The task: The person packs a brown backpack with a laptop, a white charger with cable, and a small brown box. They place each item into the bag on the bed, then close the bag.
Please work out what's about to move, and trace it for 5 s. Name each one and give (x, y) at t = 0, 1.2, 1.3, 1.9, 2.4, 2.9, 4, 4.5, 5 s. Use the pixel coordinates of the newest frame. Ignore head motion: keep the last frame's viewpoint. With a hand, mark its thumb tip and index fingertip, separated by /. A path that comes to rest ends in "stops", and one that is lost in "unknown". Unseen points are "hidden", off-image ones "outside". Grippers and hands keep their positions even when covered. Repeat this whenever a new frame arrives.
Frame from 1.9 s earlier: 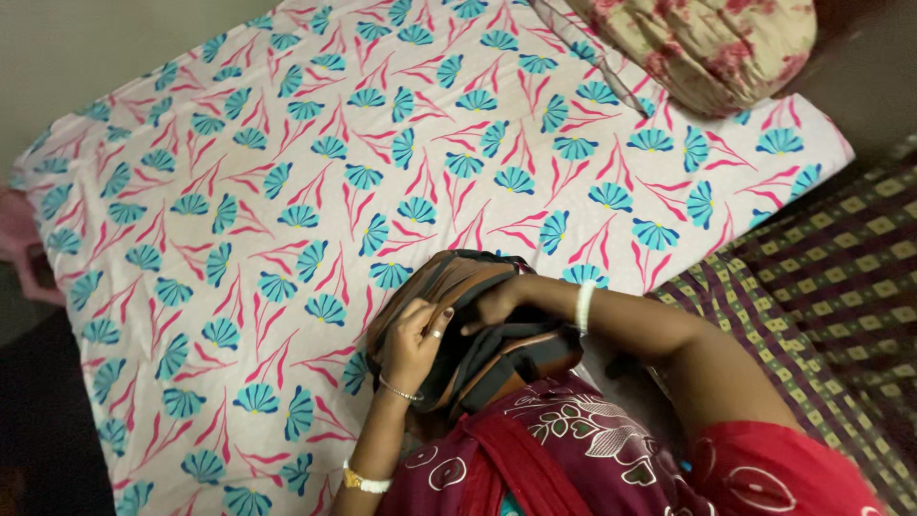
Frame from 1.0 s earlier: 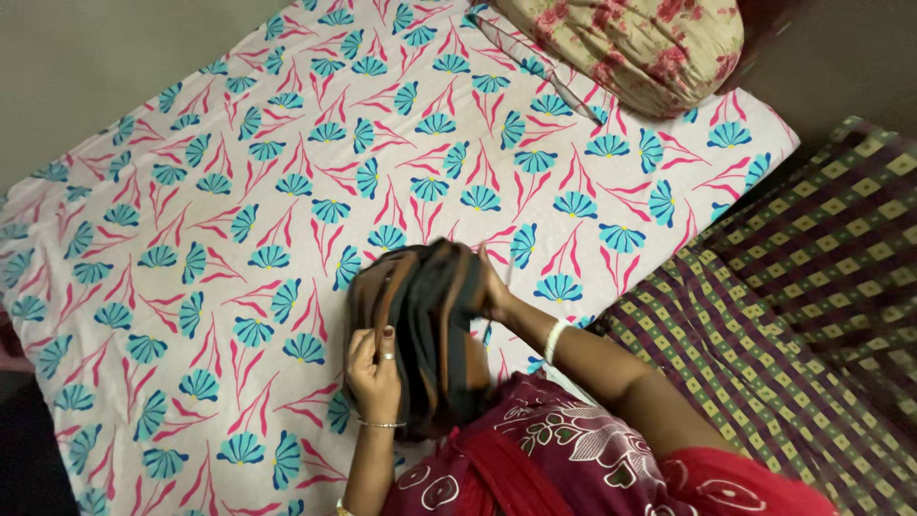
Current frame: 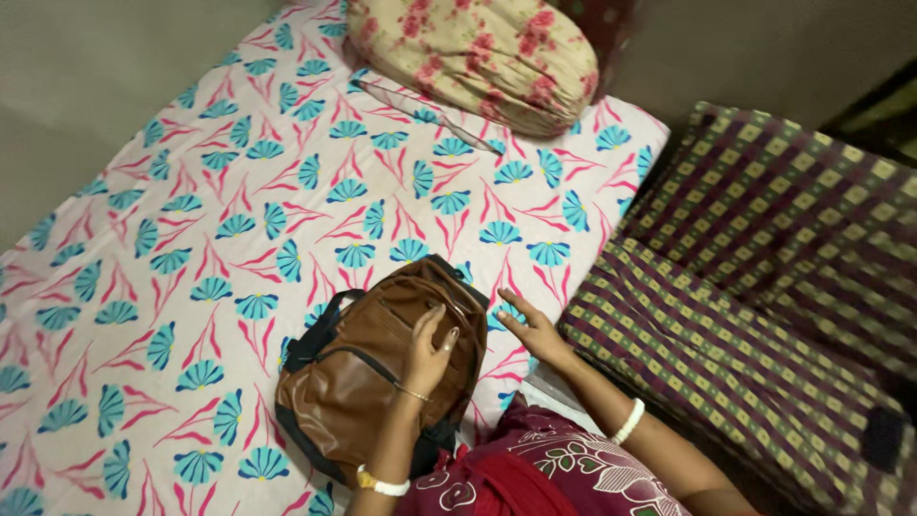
brown backpack: (381, 370) (420, 405) (420, 405) hidden hidden hidden hidden hidden hidden
left hand: (459, 327)/(445, 301) outside/(621, 450) outside/(672, 481) outside outside outside outside unknown
right hand: (494, 314)/(495, 289) outside/(696, 493) outside outside outside outside outside outside unknown

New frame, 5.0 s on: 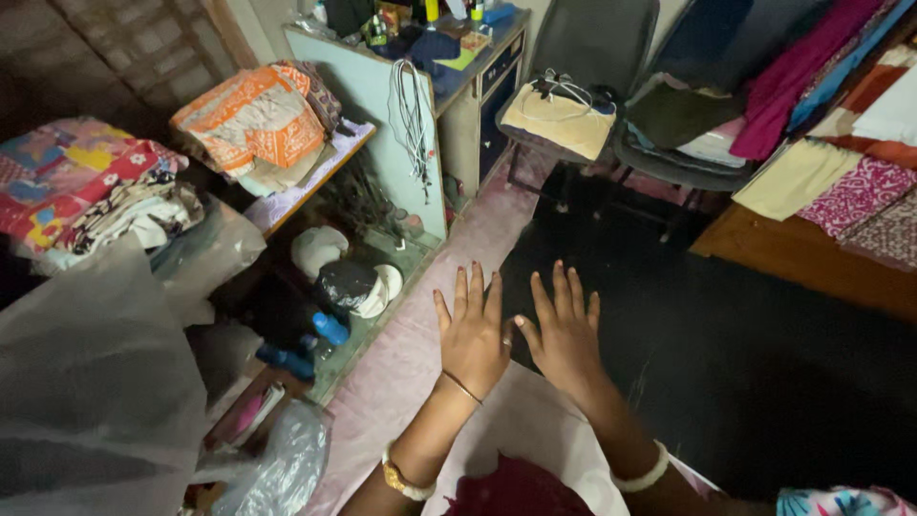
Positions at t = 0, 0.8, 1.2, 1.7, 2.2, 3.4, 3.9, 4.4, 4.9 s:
left hand: (508, 328)/(493, 275) (557, 246)/(543, 200) (586, 218)/(571, 176) (573, 179)/(560, 138) (549, 121)/(535, 86) (550, 52)/(534, 24) (522, 24)/(504, 0) (469, 45)/(451, 26) (464, 58)/(447, 46)
right hand: (519, 319)/(537, 274) (566, 242)/(580, 199) (591, 217)/(602, 178) (578, 173)/(586, 137) (552, 119)/(559, 90) (550, 53)/(549, 25) (523, 29)/(520, 2) (485, 26)/(486, 3) (467, 32)/(469, 17)

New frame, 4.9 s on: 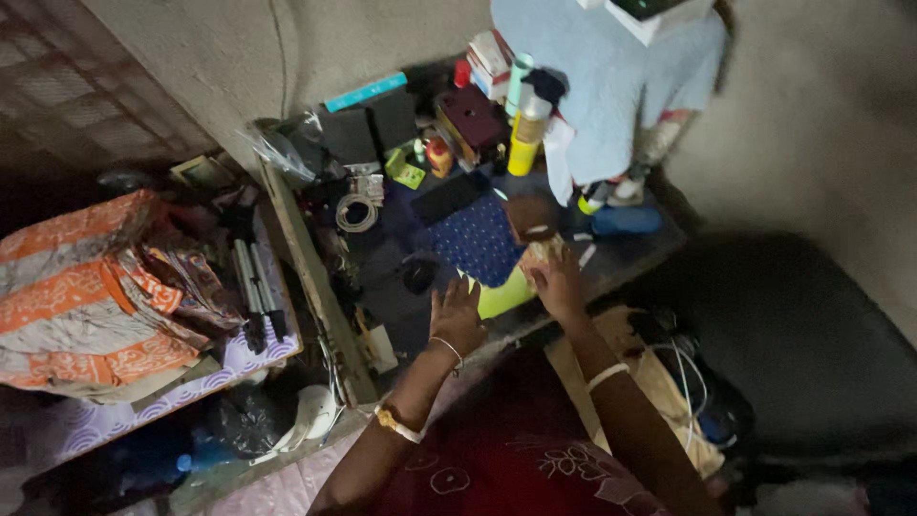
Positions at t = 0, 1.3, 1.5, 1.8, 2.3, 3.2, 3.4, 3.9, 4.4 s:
small brown wallet-like box: (532, 218) (483, 210) (439, 221) (370, 271) (240, 454) outside outside outside outside
left hand: (485, 327)/(474, 283) (473, 261)/(445, 233) (451, 244)/(405, 225) (398, 295)/(335, 286) (266, 487)/(189, 494) outside outside outside outside
right hand: (529, 265)/(550, 239) (479, 209)/(478, 202) (447, 216)/(450, 206) (373, 265)/(365, 244) (270, 458)/(224, 419) outside outside outside outside

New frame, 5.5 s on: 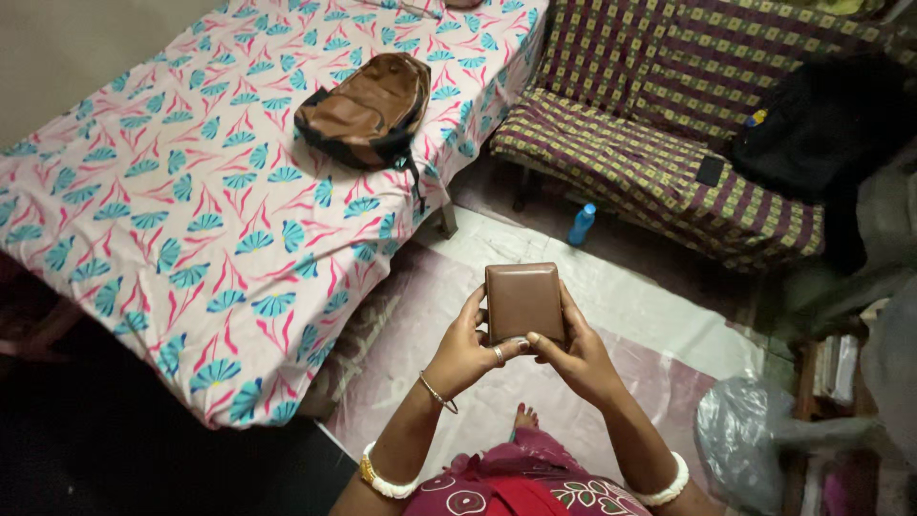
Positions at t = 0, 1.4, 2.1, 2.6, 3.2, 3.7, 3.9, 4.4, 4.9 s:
small brown wallet-like box: (524, 304) (495, 101) (486, 63) (503, 28) (460, 6) (434, 22) (432, 32) (416, 22) (363, 40)
left hand: (522, 346)/(493, 279) (496, 127)/(470, 91) (490, 79)/(465, 60) (510, 50)/(479, 33) (440, 18)/(421, 5) (403, 47)/(387, 50) (418, 46)/(402, 39) (407, 43)/(392, 44) (344, 57)/(340, 55)
right hand: (532, 339)/(557, 278) (505, 131)/(521, 83) (497, 84)/(507, 48) (512, 30)/(516, 11) (468, 4)/outside (438, 19)/(444, 16) (433, 29)/(440, 28) (417, 18)/(420, 18) (363, 36)/(354, 35)

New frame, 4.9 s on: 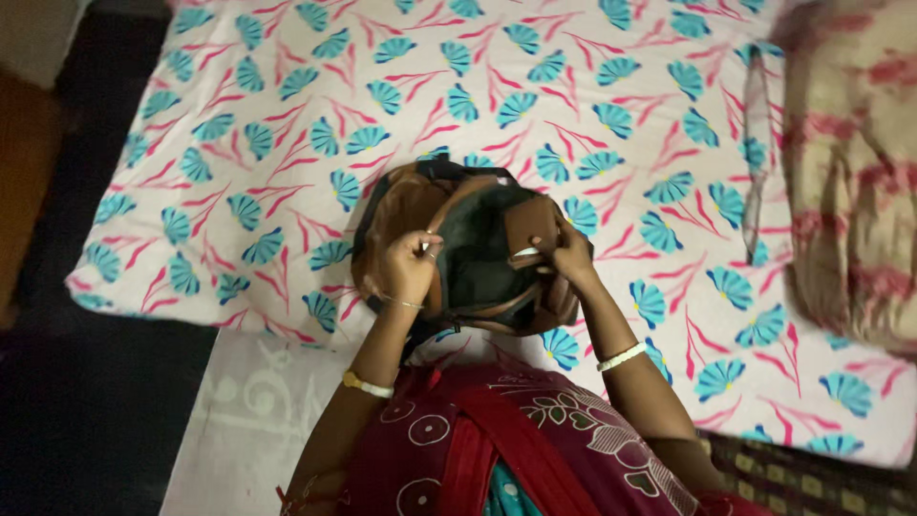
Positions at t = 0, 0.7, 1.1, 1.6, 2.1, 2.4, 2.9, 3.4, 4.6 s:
brown backpack: (458, 254) (450, 259) (456, 262) (438, 252) (449, 256) (452, 263) (447, 284) (417, 296) (417, 296)
small brown wallet-like box: (532, 231) (532, 263) (463, 250) hidden hidden hidden hidden hidden hidden
left hand: (441, 242)/(438, 238) (335, 222)/(320, 235) (381, 229)/(361, 238) (442, 280)/(435, 280) (483, 291)/(474, 285) (524, 303)/(522, 297) (544, 301)/(551, 284) (525, 400)/(561, 368) outside
right hand: (528, 236)/(546, 206) (550, 251)/(544, 244) (475, 239)/(474, 239) (413, 259)/(414, 237) (439, 273)/(440, 230) (504, 273)/(517, 246) (567, 305)/(592, 283) (540, 450)/(591, 450) outside

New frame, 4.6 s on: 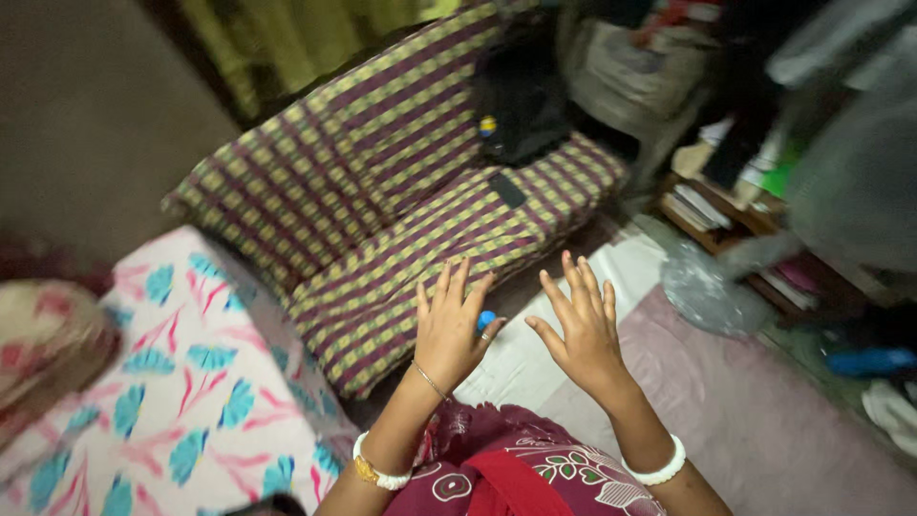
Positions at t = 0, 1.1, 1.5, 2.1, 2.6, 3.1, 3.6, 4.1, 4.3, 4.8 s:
left hand: (501, 323)/(487, 276) outside outside outside outside outside outside outside outside outside
right hand: (529, 321)/(544, 274) outside outside outside outside outside outside outside outside outside

